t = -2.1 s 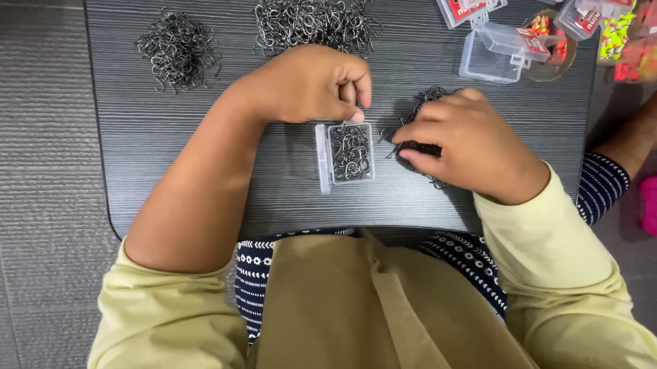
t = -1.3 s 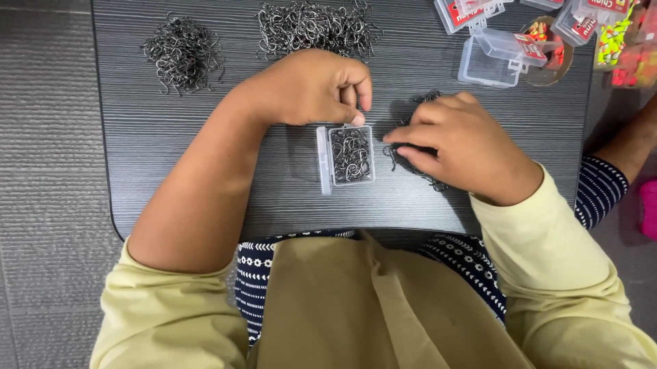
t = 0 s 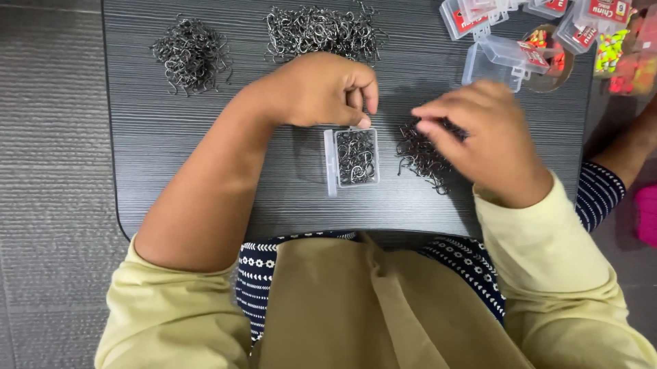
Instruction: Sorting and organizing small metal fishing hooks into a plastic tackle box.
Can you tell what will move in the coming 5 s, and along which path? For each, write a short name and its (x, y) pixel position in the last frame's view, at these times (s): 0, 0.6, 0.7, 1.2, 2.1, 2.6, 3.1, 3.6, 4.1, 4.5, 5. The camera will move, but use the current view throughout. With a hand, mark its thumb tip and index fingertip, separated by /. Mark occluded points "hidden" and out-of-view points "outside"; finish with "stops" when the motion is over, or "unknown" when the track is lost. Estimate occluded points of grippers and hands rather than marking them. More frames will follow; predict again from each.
metal fishing hook: hidden hidden hidden hidden hidden hidden hidden (402, 122) (386, 110) stops
right hand: (423, 128)/(420, 115) (417, 147)/(416, 140) (418, 147)/(416, 142) (409, 144)/(408, 136) (423, 147)/(425, 140) (428, 150)/(429, 145) (435, 140)/(428, 132) (418, 127)/(417, 117) (400, 114)/(401, 108) stops

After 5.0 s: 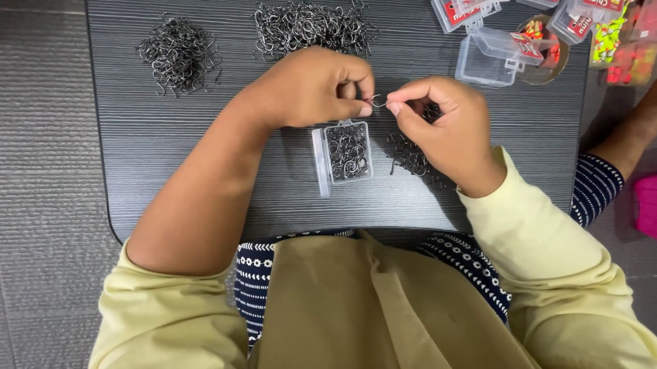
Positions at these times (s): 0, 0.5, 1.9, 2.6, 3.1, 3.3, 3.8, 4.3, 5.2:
metal fishing hook: (379, 101) (374, 123) hidden hidden hidden hidden hidden hidden hidden
metal fishing hook: hidden hidden hidden hidden (389, 127) (370, 135) (361, 142) hidden hidden
left hand: (357, 114)/(361, 107) (357, 102)/(365, 103) (353, 127)/(359, 114) stops
right hand: (395, 107)/(396, 100) (388, 127)/(390, 122) (414, 122)/(416, 118) (407, 124)/(411, 122) (403, 130)/(399, 123) (390, 142)/(379, 133) (375, 145)/(372, 139) (410, 137)/(410, 129) (420, 138)/(414, 129)

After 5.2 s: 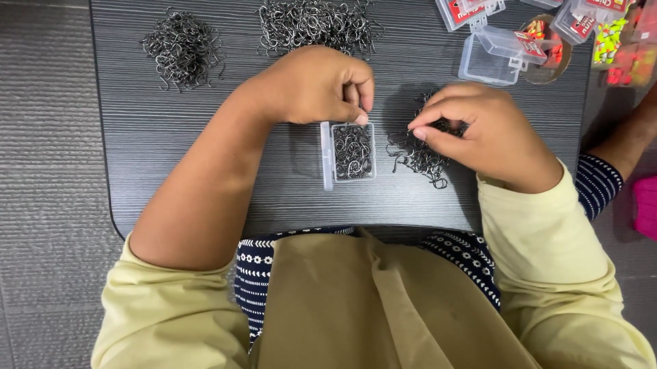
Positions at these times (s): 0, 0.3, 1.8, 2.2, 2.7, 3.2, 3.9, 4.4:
right hand: (423, 136)/(417, 127) (424, 133)/(418, 124) (403, 111)/(404, 108) (406, 116)/(404, 110) (399, 125)/(401, 120) (408, 128)/(395, 115) (409, 143)/(412, 140) (409, 130)/(410, 124)

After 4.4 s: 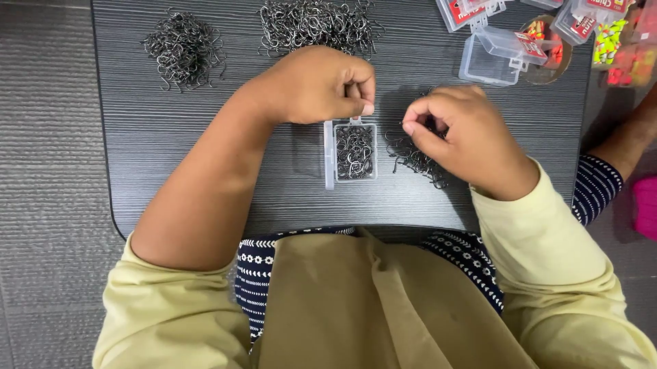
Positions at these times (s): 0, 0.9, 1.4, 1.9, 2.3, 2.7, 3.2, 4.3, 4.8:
right hand: (410, 130)/(411, 124) (409, 140)/(407, 133) (405, 141)/(406, 134) (410, 133)/(410, 130) (413, 120)/(407, 106) (427, 129)/(424, 118) (426, 136)/(424, 127) (419, 127)/(409, 107) (407, 135)/(403, 122)

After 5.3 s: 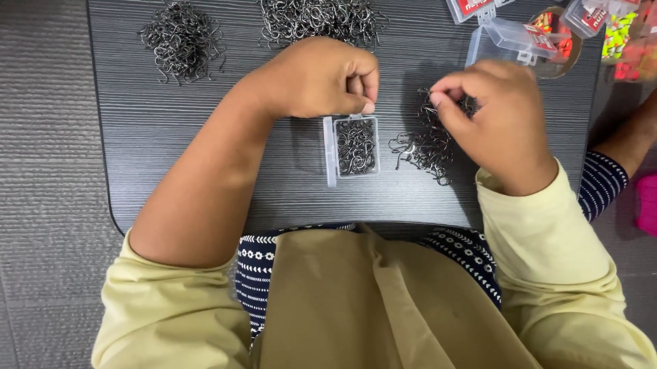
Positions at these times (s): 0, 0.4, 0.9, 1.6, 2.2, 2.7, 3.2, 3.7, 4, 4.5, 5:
right hand: (438, 96)/(439, 93) (425, 132)/(415, 120) (420, 141)/(422, 134) (425, 126)/(423, 116) (424, 121)/(420, 110) (412, 134)/(416, 128) (418, 126)/(417, 122) (396, 147)/(385, 134) (417, 122)/(416, 115) (409, 135)/(411, 129) (415, 129)/(412, 123)

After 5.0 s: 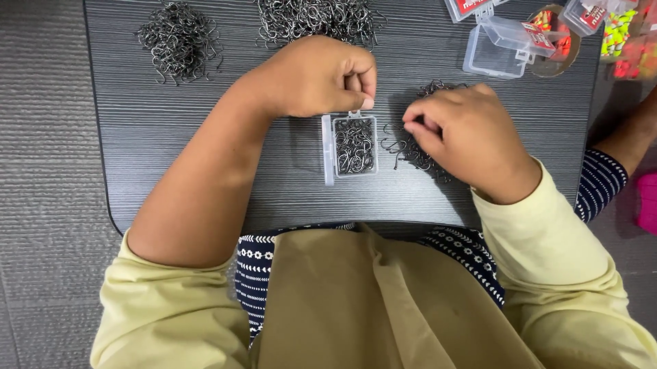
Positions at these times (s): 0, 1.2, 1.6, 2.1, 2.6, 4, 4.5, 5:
right hand: (414, 128)/(411, 122) (402, 131)/(403, 130) (402, 142)/(399, 133) (402, 144)/(402, 135) (410, 128)/(412, 125) (420, 145)/(426, 140) (428, 127)/(417, 116) (413, 134)/(399, 111)

